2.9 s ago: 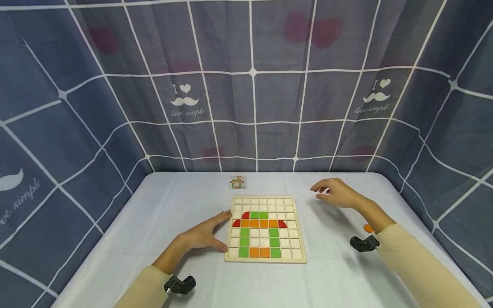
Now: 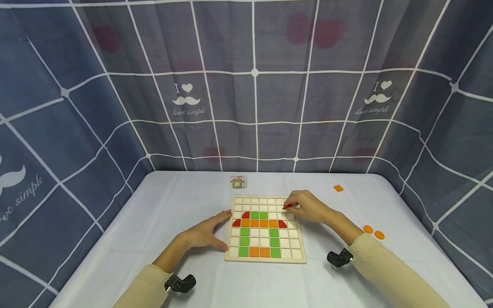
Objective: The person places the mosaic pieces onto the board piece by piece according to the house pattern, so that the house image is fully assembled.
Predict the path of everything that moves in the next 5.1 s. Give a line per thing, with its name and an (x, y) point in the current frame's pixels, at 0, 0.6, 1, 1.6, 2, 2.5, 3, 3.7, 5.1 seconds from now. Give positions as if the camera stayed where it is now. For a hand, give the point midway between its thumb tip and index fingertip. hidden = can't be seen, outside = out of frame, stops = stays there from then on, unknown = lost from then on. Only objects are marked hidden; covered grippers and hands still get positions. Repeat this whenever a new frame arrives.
red quarter-circle mosaic piece: (289, 206) (274, 214) stops
right hand: (284, 211) (270, 218) (270, 220) (269, 218) (271, 218) (287, 210) (320, 203) (354, 206) (341, 191)

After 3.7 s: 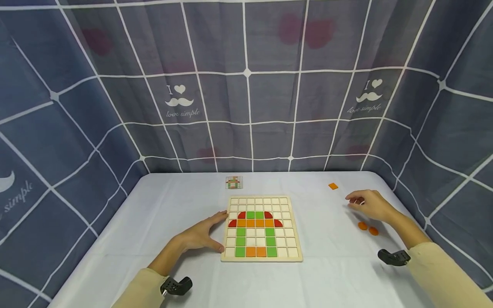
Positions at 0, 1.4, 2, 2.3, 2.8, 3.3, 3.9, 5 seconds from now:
orange square mosaic piece: (333, 186) (333, 187) (323, 184) (308, 184) (289, 189) (270, 201) (259, 206) (259, 207)
right hand: (348, 204) (336, 189) (323, 186) (308, 185) (290, 191) (269, 202) (257, 209) (274, 203)

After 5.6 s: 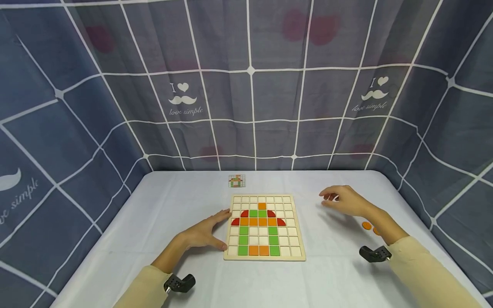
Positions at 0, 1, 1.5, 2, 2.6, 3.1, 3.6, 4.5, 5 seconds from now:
orange round mosaic piece: (367, 226) (366, 223) (358, 219) (328, 206) (299, 198) (277, 196) (264, 201) stops
right hand: (321, 201) (365, 227) (357, 223) (325, 209) (296, 201) (273, 200) (262, 202) (259, 200) (274, 197)

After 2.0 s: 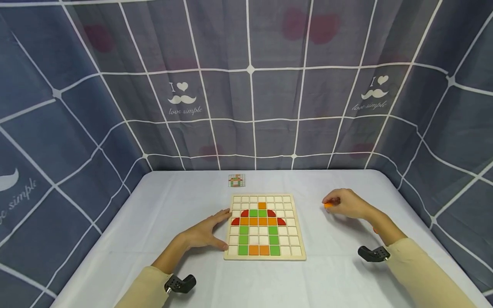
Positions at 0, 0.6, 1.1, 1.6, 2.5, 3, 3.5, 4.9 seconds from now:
orange round mosaic piece: (328, 205) (299, 198) (277, 196) (264, 200) stops
right hand: (325, 208) (296, 201) (273, 200) (262, 202) (259, 200) (274, 197) (307, 200) (376, 234)

